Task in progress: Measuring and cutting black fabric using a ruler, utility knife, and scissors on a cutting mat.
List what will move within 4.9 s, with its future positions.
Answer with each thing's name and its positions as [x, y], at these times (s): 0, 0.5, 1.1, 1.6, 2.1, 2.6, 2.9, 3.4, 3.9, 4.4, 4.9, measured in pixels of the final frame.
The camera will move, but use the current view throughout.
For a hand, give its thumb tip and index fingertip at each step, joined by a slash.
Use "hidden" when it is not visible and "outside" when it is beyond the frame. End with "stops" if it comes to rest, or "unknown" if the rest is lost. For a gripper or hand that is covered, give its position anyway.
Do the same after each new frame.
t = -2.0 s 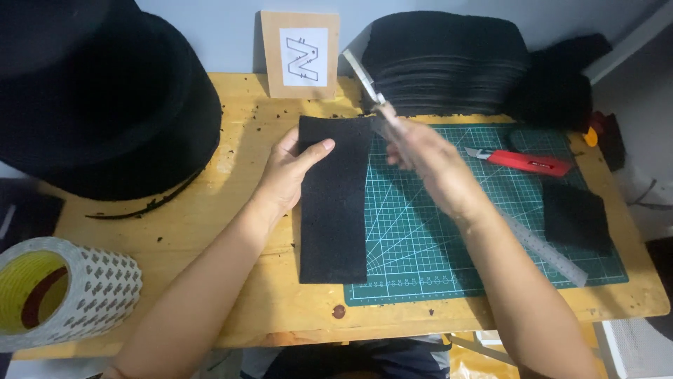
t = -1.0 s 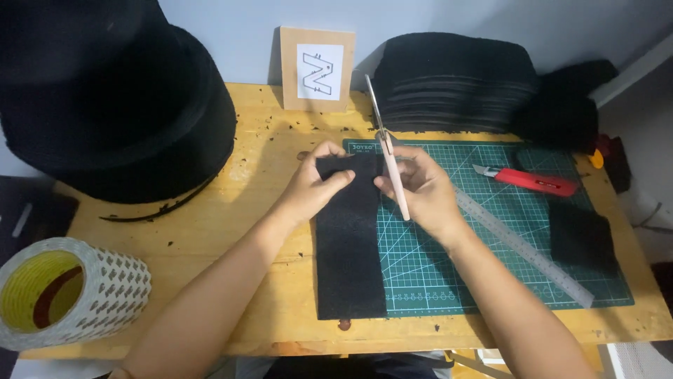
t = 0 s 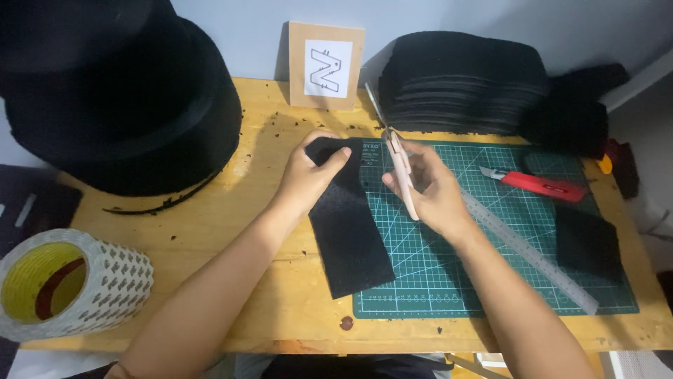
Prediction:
pink-handled scissors: [394, 147] [380, 158] [376, 161] [373, 162] [372, 162] [371, 163] [371, 163] stops
left hand: [349, 152]/[341, 142] [346, 138]/[331, 136] [348, 143]/[331, 138] [348, 144]/[332, 141] [352, 147]/[335, 145] [350, 146]/[332, 144] [350, 147]/[334, 145] [354, 150]/[337, 145] [358, 153]/[341, 148] stops
right hand: [386, 179]/[400, 145] [374, 188]/[386, 150] [374, 191]/[383, 155] [372, 194]/[380, 158] [371, 195]/[379, 158] [365, 194]/[375, 160] [365, 194]/[374, 159] [369, 198]/[375, 163] [368, 200]/[373, 164] [370, 200]/[373, 168] [372, 200]/[371, 170]

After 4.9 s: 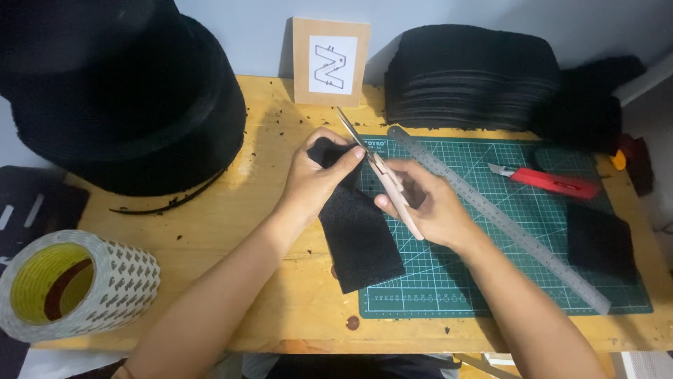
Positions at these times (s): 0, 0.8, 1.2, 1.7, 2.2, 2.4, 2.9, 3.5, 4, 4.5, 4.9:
black fabric strip: [353, 219] [353, 220] [352, 220] [354, 221] [368, 228] [337, 227] [341, 235] [291, 194] [336, 209] [333, 199] [337, 198]
pink-handled scissors: [380, 166] [382, 170] [382, 169] [414, 140] [424, 133] [393, 153] [397, 152] [390, 157] [393, 153] [391, 159] [389, 162]
left hand: [366, 151]/[349, 145] [370, 156]/[353, 150] [370, 157]/[352, 151] [362, 154]/[356, 145] [365, 158]/[364, 152] [353, 152]/[353, 143] [363, 166]/[371, 152] [368, 168]/[368, 161] [358, 157]/[360, 147] [353, 140]/[356, 136] [360, 145]/[364, 141]
right hand: [378, 200]/[377, 169] [382, 206]/[374, 173] [382, 202]/[376, 171] [396, 174]/[401, 149] [402, 173]/[419, 140] [383, 195]/[395, 160] [383, 190]/[397, 155] [380, 198]/[389, 162] [381, 190]/[389, 156] stops

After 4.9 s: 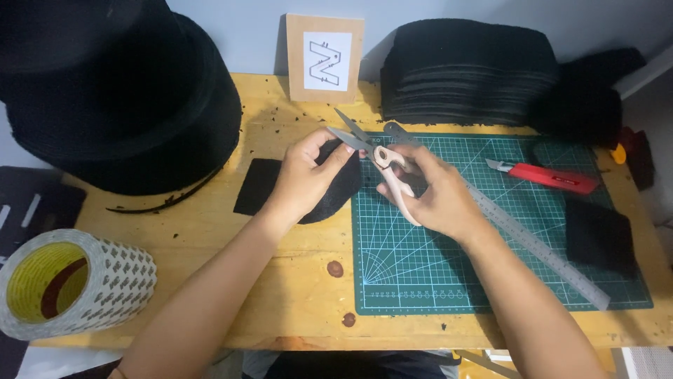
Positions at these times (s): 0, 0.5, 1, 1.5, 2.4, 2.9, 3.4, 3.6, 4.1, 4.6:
black fabric strip: [331, 195] [329, 196] [329, 197] [326, 199] [322, 202] stops
left hand: [354, 141]/[358, 136] [353, 146]/[356, 138] [354, 143]/[357, 137] [357, 145]/[357, 144] [360, 152]/[361, 144] [361, 156]/[362, 146] [359, 156]/[362, 148] [362, 159]/[364, 149] stops
right hand: [378, 187]/[387, 148] [379, 191]/[386, 150] [377, 187]/[382, 152] [377, 187]/[383, 150] [376, 194]/[382, 157] [376, 196]/[379, 155] [379, 201]/[381, 159] [379, 205]/[379, 163] stops

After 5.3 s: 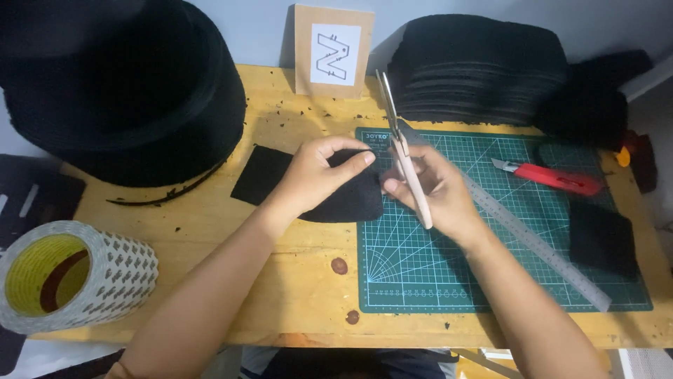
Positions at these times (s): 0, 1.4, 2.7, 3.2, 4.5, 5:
black fabric strip: [330, 201] [351, 154] [358, 223] [366, 255] [356, 216] [355, 219]
pink-handled scissors: [401, 148] [426, 134] [382, 159] [398, 154] [391, 151] [384, 158]
left hand: [373, 156]/[373, 147] [296, 114]/[284, 94] [350, 140]/[350, 128] [373, 179]/[377, 167] [362, 134]/[359, 129] [358, 137]/[357, 134]
right hand: [385, 185]/[389, 152] [409, 173]/[421, 140] [372, 194]/[381, 162] [381, 187]/[396, 150] [379, 186]/[392, 148] [377, 194]/[385, 152]

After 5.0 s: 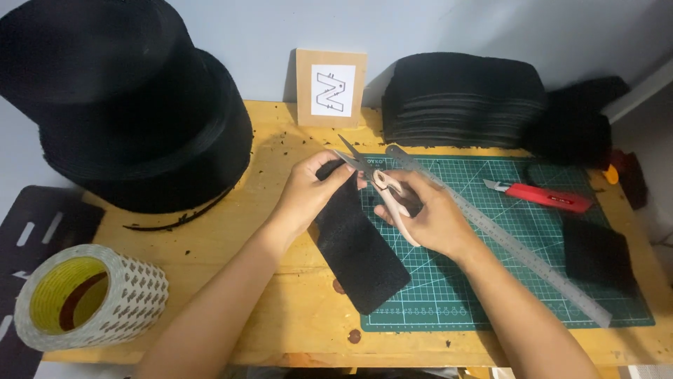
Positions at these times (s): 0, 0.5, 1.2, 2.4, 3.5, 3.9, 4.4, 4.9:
black fabric strip: [354, 238] [354, 241] [355, 243] [357, 250] [353, 254] [352, 254] [364, 270] [336, 243]
pink-handled scissors: [380, 181] [378, 182] [376, 183] [377, 187] [377, 189] [379, 180] [390, 177] [400, 164]
left hand: [355, 162]/[354, 160] [358, 165]/[357, 159] [359, 165]/[357, 162] [364, 171]/[359, 173] [366, 174]/[363, 172] [362, 174]/[360, 170] [377, 193]/[377, 180] [356, 170]/[349, 157]
right hand: [374, 214]/[380, 175] [374, 212]/[380, 175] [372, 213]/[379, 181] [366, 220]/[372, 185] [370, 221]/[376, 188] [370, 213]/[374, 190] [376, 208]/[387, 172] [384, 200]/[401, 168]

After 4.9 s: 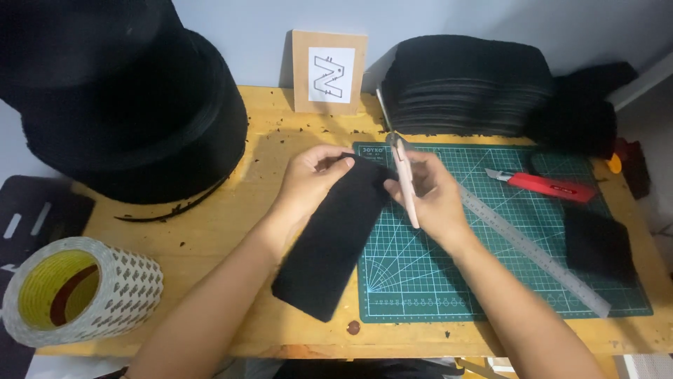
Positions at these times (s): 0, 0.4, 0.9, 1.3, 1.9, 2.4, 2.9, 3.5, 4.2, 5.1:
black fabric strip: [334, 235] [341, 234] [293, 197] [289, 204] [288, 217] [291, 194] [290, 193] [274, 186] stops
pink-handled scissors: [401, 154] [404, 153] [380, 167] [383, 165] [391, 160] [386, 164] [383, 167] [388, 169] [383, 173] [381, 175]
left hand: [355, 160]/[348, 147] [366, 173]/[360, 159] [365, 172]/[364, 166] [365, 171]/[365, 163] [361, 171]/[357, 163] [366, 170]/[364, 166] [369, 175]/[366, 171] [356, 159]/[352, 154] [356, 162]/[356, 154] [360, 164]/[362, 158]
right hand: [384, 190]/[402, 157] [388, 191]/[405, 155] [372, 206]/[383, 172] [375, 203]/[383, 172] [379, 198]/[387, 166] [375, 202]/[383, 170] [375, 207]/[379, 176] [383, 200]/[388, 158] [383, 201]/[386, 164] [379, 203]/[382, 167]

